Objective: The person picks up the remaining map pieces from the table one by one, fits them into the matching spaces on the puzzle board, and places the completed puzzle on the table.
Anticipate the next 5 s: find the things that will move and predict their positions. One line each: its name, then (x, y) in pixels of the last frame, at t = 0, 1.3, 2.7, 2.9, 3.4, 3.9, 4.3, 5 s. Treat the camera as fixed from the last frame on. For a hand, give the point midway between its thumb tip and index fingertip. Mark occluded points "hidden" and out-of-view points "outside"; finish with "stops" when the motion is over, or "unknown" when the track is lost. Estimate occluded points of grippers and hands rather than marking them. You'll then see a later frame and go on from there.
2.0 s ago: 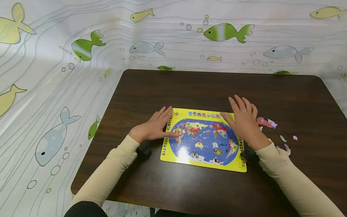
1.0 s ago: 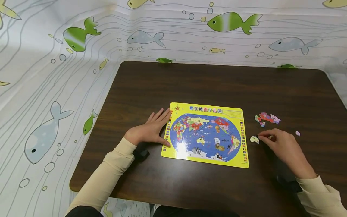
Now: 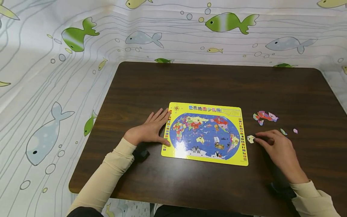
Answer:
pale yellow Australia puzzle piece: (251, 139) (248, 141) (252, 139) (252, 136) (247, 135) (238, 135) (232, 134) (223, 133)
right hand: (256, 139) (250, 141) (255, 139) (256, 138) (251, 138) (242, 137) (237, 135) (227, 135)

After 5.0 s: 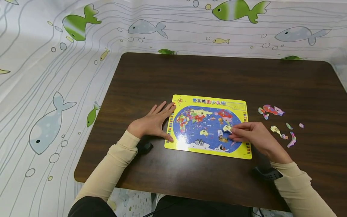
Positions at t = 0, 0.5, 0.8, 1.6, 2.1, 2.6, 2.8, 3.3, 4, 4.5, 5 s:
pale yellow Australia puzzle piece: (227, 128) (219, 128) (216, 129) (208, 130) (207, 131) (206, 132) (205, 132) stops
right hand: (231, 129) (222, 130) (219, 130) (210, 133) (208, 133) (208, 134) (207, 134) (206, 133) (205, 136) (203, 132) (206, 133)

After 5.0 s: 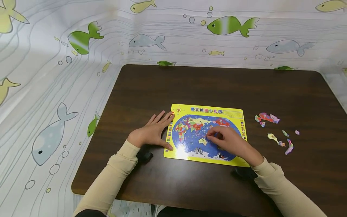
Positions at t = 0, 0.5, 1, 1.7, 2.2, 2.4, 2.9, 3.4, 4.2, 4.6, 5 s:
small pink southern Africa puzzle piece: (262, 124) (262, 124) (262, 124) (262, 124) (262, 124) (262, 124) (262, 124) (263, 124) (262, 125) (254, 125) (239, 127)
right hand: (205, 139) (210, 139) (220, 131) (242, 123) (267, 120) (266, 122) (265, 120) (264, 121) (266, 121) (256, 123) (241, 123)

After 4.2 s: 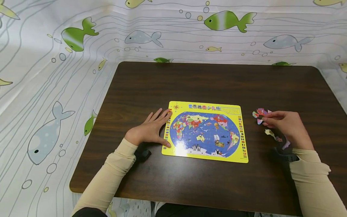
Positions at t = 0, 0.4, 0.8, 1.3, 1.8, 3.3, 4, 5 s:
small pink southern Africa puzzle piece: (260, 121) (251, 121) (236, 124) (219, 126) (211, 126) (194, 129) (184, 131) (179, 134)
right hand: (263, 118) (254, 119) (239, 119) (220, 122) (213, 121) (195, 125) (183, 127) (177, 133)

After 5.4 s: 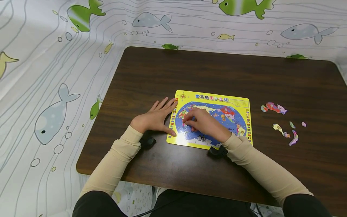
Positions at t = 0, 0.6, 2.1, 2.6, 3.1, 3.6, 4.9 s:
right hand: (181, 124) (180, 127) (276, 107) (290, 110) (291, 111) (289, 108) (287, 108)

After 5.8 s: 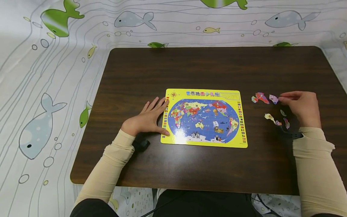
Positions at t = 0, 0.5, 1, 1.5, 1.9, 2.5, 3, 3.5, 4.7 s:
purple and pink North America puzzle piece: (274, 99) (262, 97) (245, 100) (230, 106) (224, 107) (222, 109) stops
right hand: (278, 97) (267, 94) (249, 97) (232, 101) (226, 103) (223, 105) (223, 105) (222, 105) (226, 104)

